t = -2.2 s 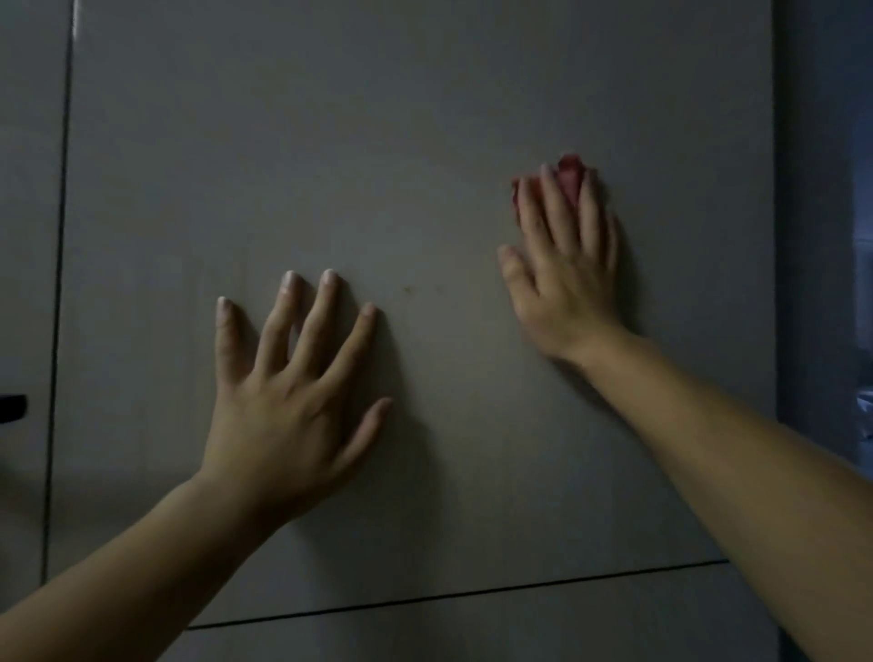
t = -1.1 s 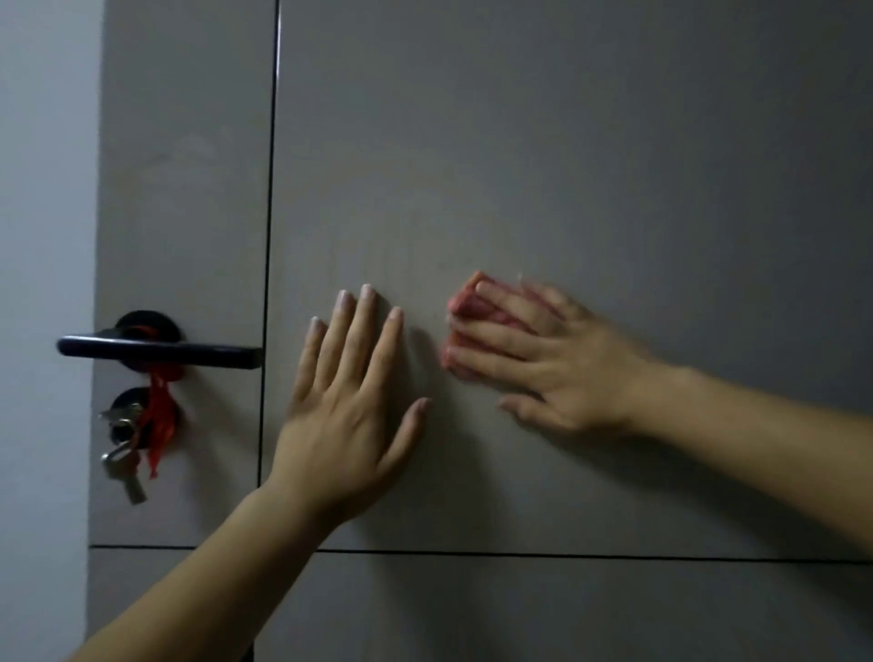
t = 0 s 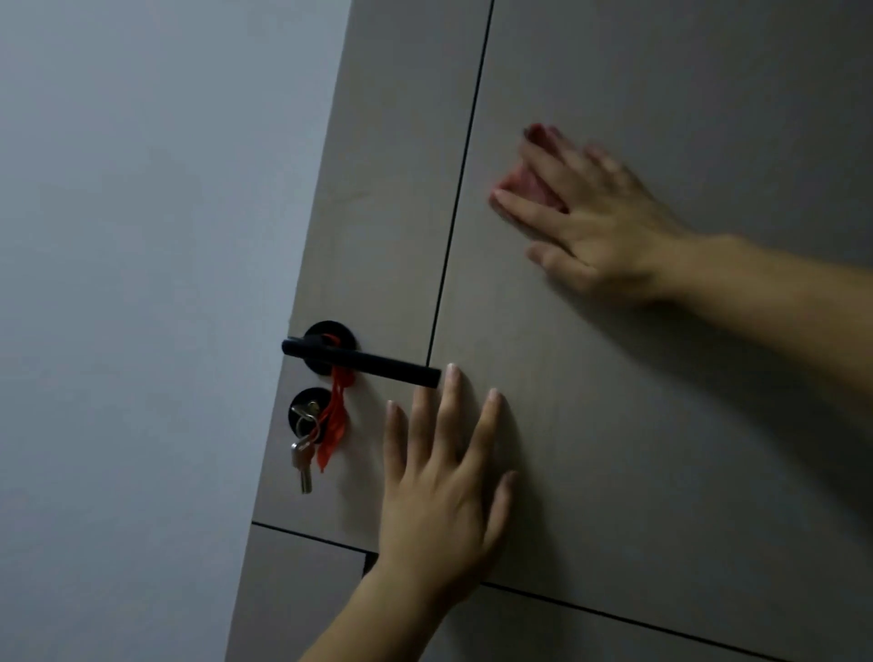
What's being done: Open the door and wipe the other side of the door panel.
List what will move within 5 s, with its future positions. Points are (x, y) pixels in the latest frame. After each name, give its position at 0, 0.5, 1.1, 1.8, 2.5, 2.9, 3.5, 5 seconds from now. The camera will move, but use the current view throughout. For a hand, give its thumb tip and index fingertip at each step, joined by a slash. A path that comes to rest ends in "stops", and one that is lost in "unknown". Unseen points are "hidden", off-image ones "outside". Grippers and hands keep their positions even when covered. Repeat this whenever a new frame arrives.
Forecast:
pink cleaning cloth: (532, 177) (426, 178) (319, 192) (428, 247) (382, 144) (495, 269) (490, 387) (324, 474)
left hand: (511, 473)/(492, 390) (503, 490)/(485, 410) (481, 526)/(463, 440) (478, 529)/(464, 440) (475, 533)/(461, 442) (474, 528)/(462, 441) (424, 550)/(404, 463) outside/(338, 593)
right hand: (527, 244)/(493, 177) (431, 236)/(397, 181) (331, 245)/(291, 210) (455, 317)/(408, 277) (386, 205)/(358, 151) (498, 348)/(469, 284) (494, 462)/(460, 399) (333, 548)/(306, 482)

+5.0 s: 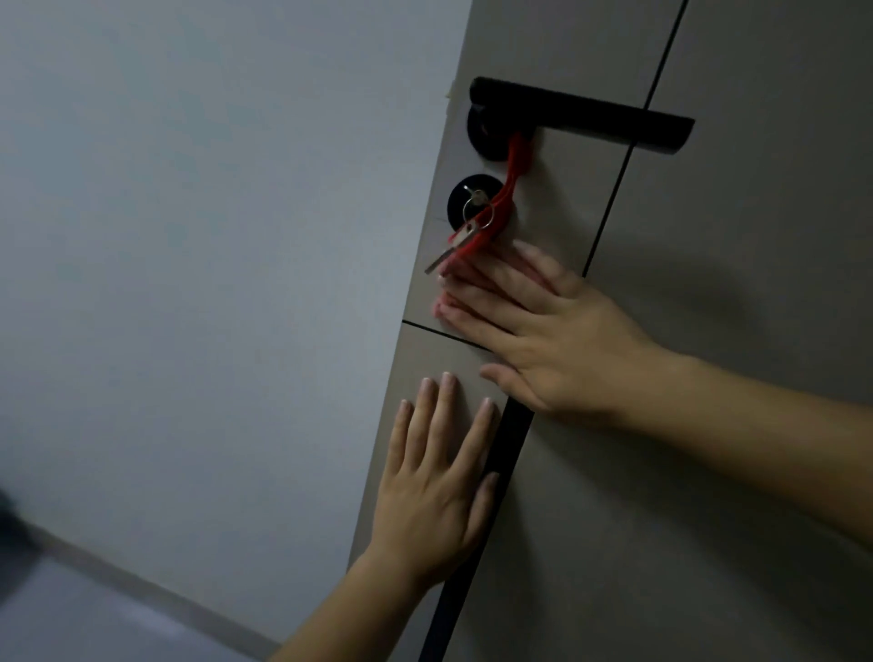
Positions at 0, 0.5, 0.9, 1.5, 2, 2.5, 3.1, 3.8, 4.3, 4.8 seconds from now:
pink cleaning cloth: (477, 280) (413, 281) (549, 318) (759, 258) (872, 287) outside outside outside outside outside
left hand: (492, 466)/(482, 396) (495, 468)/(478, 395) (496, 469)/(481, 396) (552, 453)/(541, 372) (654, 461)/(659, 368) (765, 453)/(760, 352) outside outside outside outside
right hand: (485, 353)/(457, 287) (424, 354)/(394, 289) (546, 389)/(524, 320) (682, 346)/(705, 252) (761, 364)/(820, 274) (854, 461)/outside outside outside outside outside

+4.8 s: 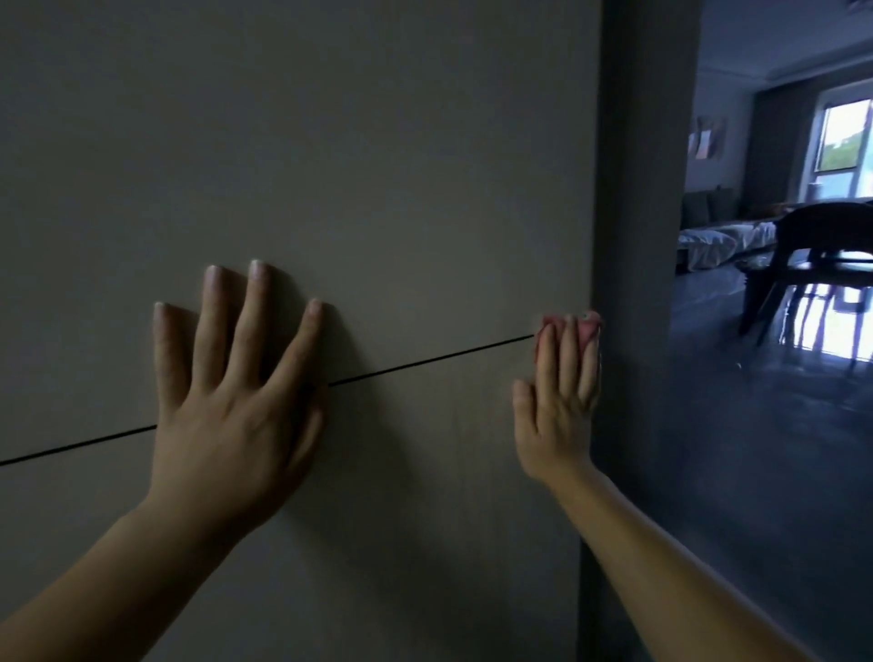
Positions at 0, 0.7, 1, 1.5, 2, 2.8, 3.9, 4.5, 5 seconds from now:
pink cleaning cloth: (567, 337) (569, 315) (558, 322) (546, 343) (359, 381) (174, 416) outside outside outside
left hand: (320, 394)/(305, 300) (325, 478)/(320, 389) (326, 478)/(321, 386) (305, 555)/(302, 457) (201, 590)/(170, 485) outside outside outside outside
right hand: (525, 375)/(554, 327) (511, 345)/(559, 306) (512, 354)/(545, 308) (493, 372)/(530, 335) (288, 444)/(326, 369) (132, 496)/(135, 408) outside outside outside

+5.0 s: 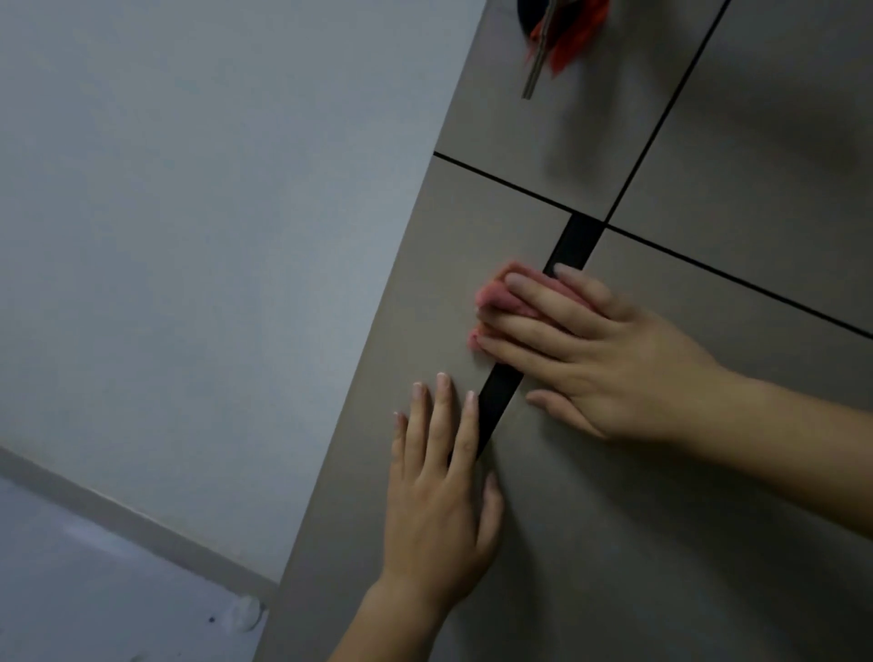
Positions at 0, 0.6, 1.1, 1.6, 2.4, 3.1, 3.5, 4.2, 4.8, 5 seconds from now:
pink cleaning cloth: (518, 307) (603, 266) (624, 359) (746, 435) outside outside outside outside outside outside
left hand: (486, 475)/(467, 396) (505, 489)/(480, 409) (527, 525)/(518, 435) (580, 551)/(590, 460) (759, 632)/(781, 539) outside outside outside outside/(836, 638) outside/(830, 638)
right hand: (527, 374)/(491, 312) (575, 346)/(565, 268) (569, 431)/(586, 354) (663, 482)/(702, 414) outside outside outside outside outside outside

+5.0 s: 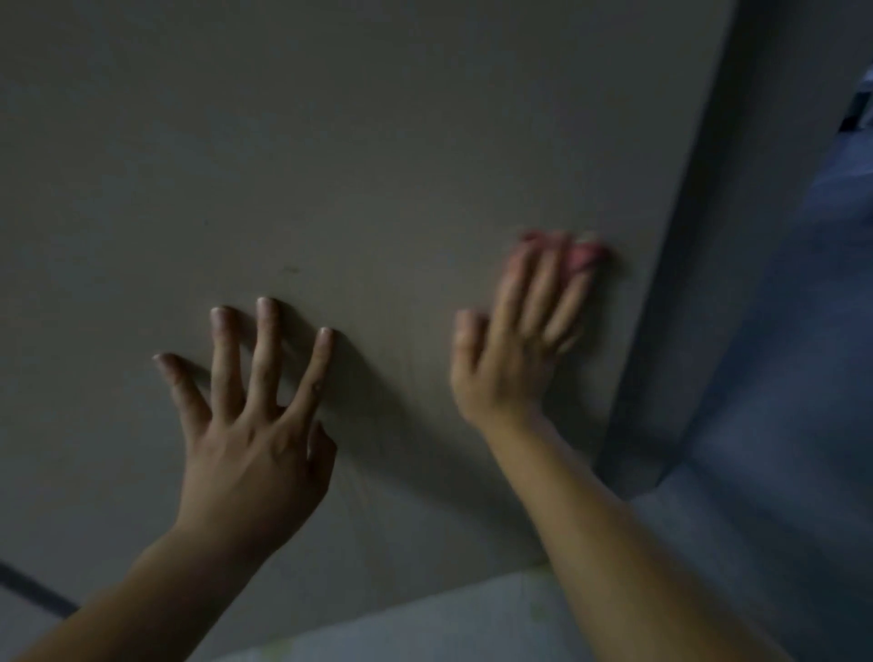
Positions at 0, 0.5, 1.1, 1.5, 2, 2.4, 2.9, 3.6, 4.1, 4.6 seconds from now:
pink cleaning cloth: (559, 258) (342, 279) (306, 367) (170, 337) (125, 366) outside outside outside outside outside
left hand: (320, 427)/(313, 329) (226, 443)/(187, 329) (174, 461)/(100, 360) (63, 449)/outside outside outside outside outside outside outside
right hand: (470, 301)/(526, 244) (310, 355)/(300, 277) (324, 407)/(262, 381) (213, 394)/(118, 360) (182, 405)/(77, 391) outside outside outside outside (53, 422)/outside

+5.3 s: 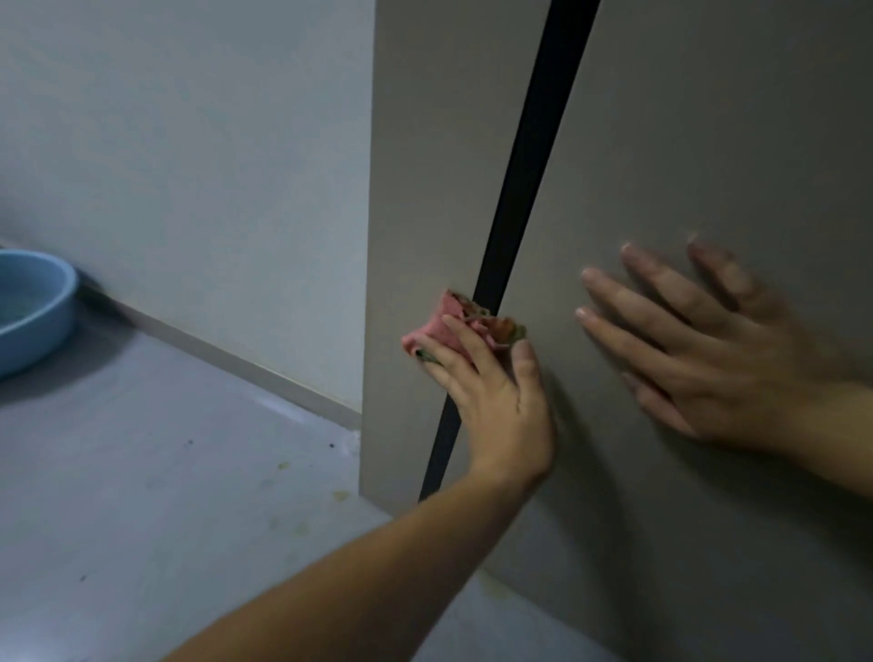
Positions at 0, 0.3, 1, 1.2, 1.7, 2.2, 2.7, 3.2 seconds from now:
pink cleaning cloth: (461, 330) (394, 193) (387, 334) (413, 275) (377, 313) (455, 347) (597, 412) (648, 353)
left hand: (514, 338)/(444, 308) (453, 208)/(377, 175) (447, 353)/(378, 318) (478, 303)/(406, 263) (428, 316)/(365, 297) (514, 369)/(448, 331) (679, 459)/(605, 395) (700, 406)/(670, 320)
right hand: (633, 355)/(603, 281) (627, 359)/(594, 291) (625, 360)/(592, 289) (625, 358)/(593, 287) (622, 359)/(587, 292) (613, 360)/(581, 291) (746, 397)/(706, 330) (858, 409)/(824, 323)

